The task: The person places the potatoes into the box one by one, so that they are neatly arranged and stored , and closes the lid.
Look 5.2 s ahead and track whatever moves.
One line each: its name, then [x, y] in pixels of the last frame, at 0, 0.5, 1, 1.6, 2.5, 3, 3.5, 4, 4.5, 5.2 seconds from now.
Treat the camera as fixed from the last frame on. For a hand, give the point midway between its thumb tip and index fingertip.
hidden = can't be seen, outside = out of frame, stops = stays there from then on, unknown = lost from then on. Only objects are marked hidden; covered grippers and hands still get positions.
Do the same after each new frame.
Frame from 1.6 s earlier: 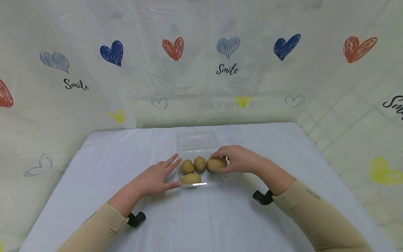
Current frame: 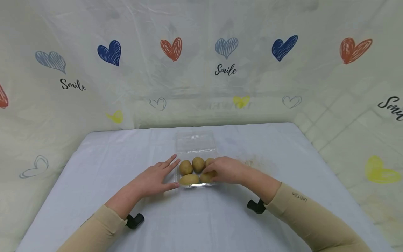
left hand: [184, 173] [185, 173] [185, 173] [180, 164] [180, 155] unknown
right hand: [213, 180] [215, 177] [218, 171] [220, 160] [222, 155] [222, 154] [222, 153] [223, 153] [225, 146] [231, 153]

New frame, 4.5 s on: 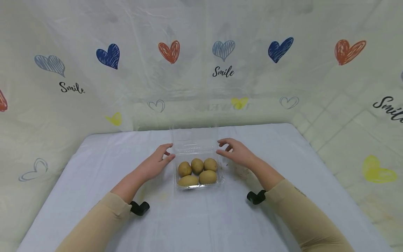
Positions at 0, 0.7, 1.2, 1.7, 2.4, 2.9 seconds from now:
clear plastic box with hinged lid: [196, 159] [197, 166] [197, 169] stops
left hand: [179, 149] [177, 158] [178, 163] [180, 171] stops
right hand: [223, 147] [229, 154] [228, 159] [227, 166] stops

